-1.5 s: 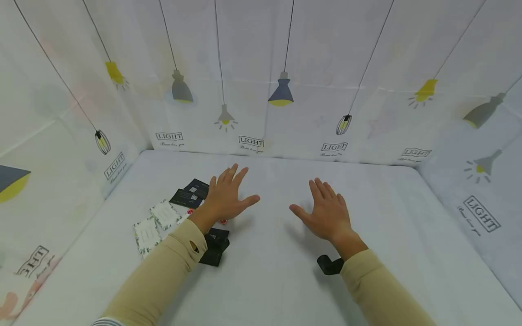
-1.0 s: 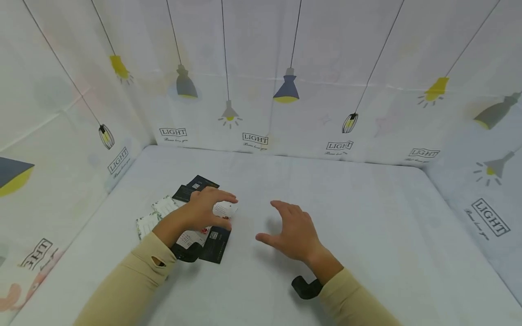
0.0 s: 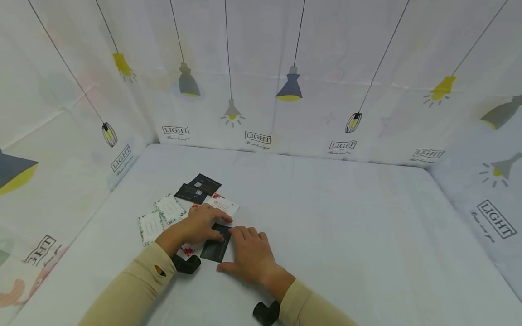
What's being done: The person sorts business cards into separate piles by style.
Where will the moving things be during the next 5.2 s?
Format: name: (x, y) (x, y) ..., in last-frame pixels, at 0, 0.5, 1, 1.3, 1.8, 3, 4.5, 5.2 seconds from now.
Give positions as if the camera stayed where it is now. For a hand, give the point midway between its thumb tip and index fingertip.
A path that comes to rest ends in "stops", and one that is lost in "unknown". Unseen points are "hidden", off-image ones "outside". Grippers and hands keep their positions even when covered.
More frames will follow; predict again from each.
black business card: (216, 244) (216, 244) (215, 243) (218, 240) (226, 240) (238, 238) (251, 215) (260, 195)
left hand: (235, 229) (235, 228) (235, 229) (234, 230) (232, 228) (237, 232) (246, 211) (256, 192)
right hand: (231, 246) (227, 246) (230, 243) (235, 240) (250, 234) (253, 235) (271, 215) (281, 196)

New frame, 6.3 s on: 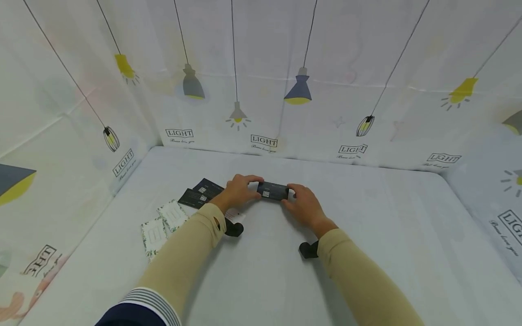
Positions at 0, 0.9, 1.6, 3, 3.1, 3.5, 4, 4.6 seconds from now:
left hand: (270, 187) (269, 186) (268, 187) (218, 185) (215, 185) (211, 186) (213, 187) (217, 187)
right hand: (292, 192) (290, 189) (290, 189) (252, 195) (249, 196) (242, 198) stops

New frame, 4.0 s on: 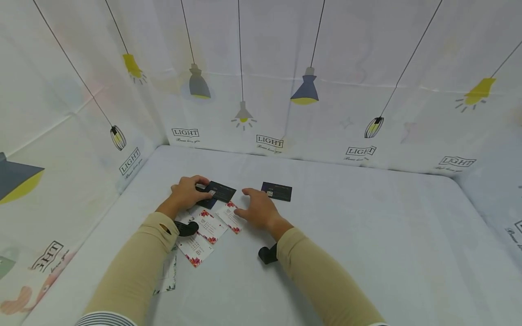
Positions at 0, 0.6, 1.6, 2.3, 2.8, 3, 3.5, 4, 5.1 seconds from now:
black business card: (220, 191) (220, 192) (222, 194) (225, 196) (231, 192) (236, 189) (250, 187) (265, 187) (276, 189)
left hand: (218, 187) (221, 187) (221, 190) (223, 192) (229, 189) (235, 186) (249, 183) (263, 185) (274, 187)
right hand: (246, 200) (244, 196) (244, 197) (243, 196) (251, 192) (256, 190) (271, 188) (285, 189) (296, 189)

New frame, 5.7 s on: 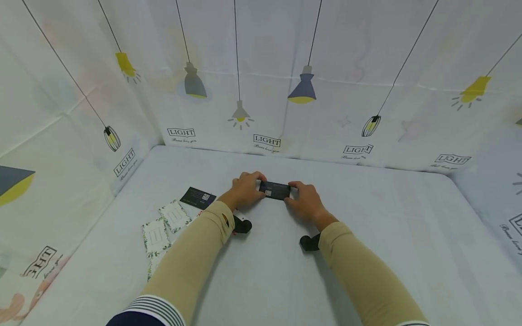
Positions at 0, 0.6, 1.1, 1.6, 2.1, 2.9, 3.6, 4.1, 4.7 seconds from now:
left hand: (272, 187) (272, 188) (269, 187) (250, 183) (212, 188) (200, 192) (203, 194) (205, 196) (211, 200)
right hand: (293, 190) (294, 191) (293, 190) (272, 186) (240, 196) (225, 202) unknown

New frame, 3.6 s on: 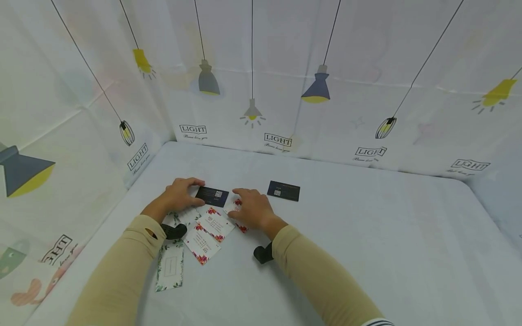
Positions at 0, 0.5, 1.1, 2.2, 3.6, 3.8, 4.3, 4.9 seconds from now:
black business card: (212, 197) (213, 198) (219, 203) (245, 194) (286, 189) stops
left hand: (213, 191) (215, 193) (221, 197) (240, 190) (280, 187) stops

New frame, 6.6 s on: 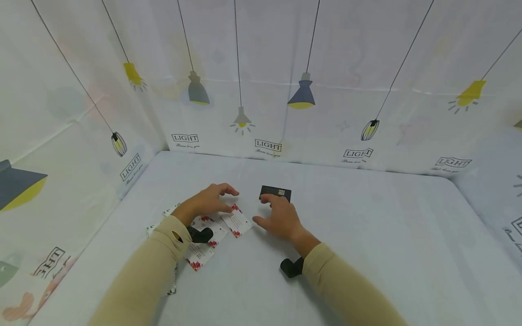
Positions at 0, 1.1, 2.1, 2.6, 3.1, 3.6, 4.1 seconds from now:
white card with red flowers: (236, 220) (235, 220) (240, 221) (242, 222) (256, 217) (271, 214) (289, 210)
left hand: (243, 201) (239, 213) (242, 214) (243, 218) (253, 214) (266, 208) (284, 203)
right hand: (263, 206) (248, 223) (254, 220) (256, 219) (272, 216) (289, 212) (309, 209)

